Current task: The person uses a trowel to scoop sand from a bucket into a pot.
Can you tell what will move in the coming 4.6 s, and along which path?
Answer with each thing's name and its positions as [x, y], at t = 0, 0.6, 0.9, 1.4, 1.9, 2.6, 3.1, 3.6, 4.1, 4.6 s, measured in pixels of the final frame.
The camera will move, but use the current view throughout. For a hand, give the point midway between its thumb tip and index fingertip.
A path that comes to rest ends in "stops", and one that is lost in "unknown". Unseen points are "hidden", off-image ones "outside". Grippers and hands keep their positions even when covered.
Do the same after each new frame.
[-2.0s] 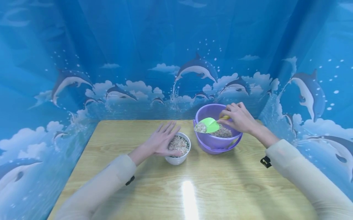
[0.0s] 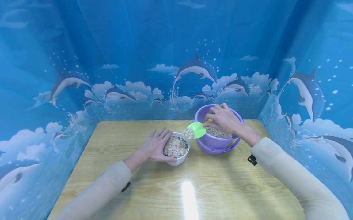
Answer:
green trowel with yellow handle: [197, 130] [194, 131] [191, 133] [191, 133] [189, 134] [188, 135] [188, 134] [190, 133] [191, 132] [194, 131]
right hand: [204, 125] [200, 126] [198, 127] [198, 127] [194, 128] [193, 128] [192, 127] [193, 125] [196, 124] [202, 123]

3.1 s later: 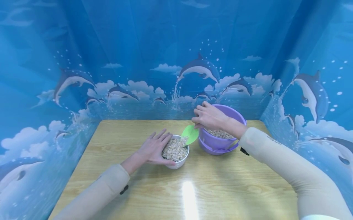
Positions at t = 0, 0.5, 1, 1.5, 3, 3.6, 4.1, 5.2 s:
green trowel with yellow handle: [190, 134] [192, 133] [194, 132] [197, 131] [217, 123] [222, 122] [221, 123] [219, 127]
right hand: [195, 127] [195, 125] [198, 124] [205, 123] [228, 120] [234, 118] [233, 120] [227, 122]

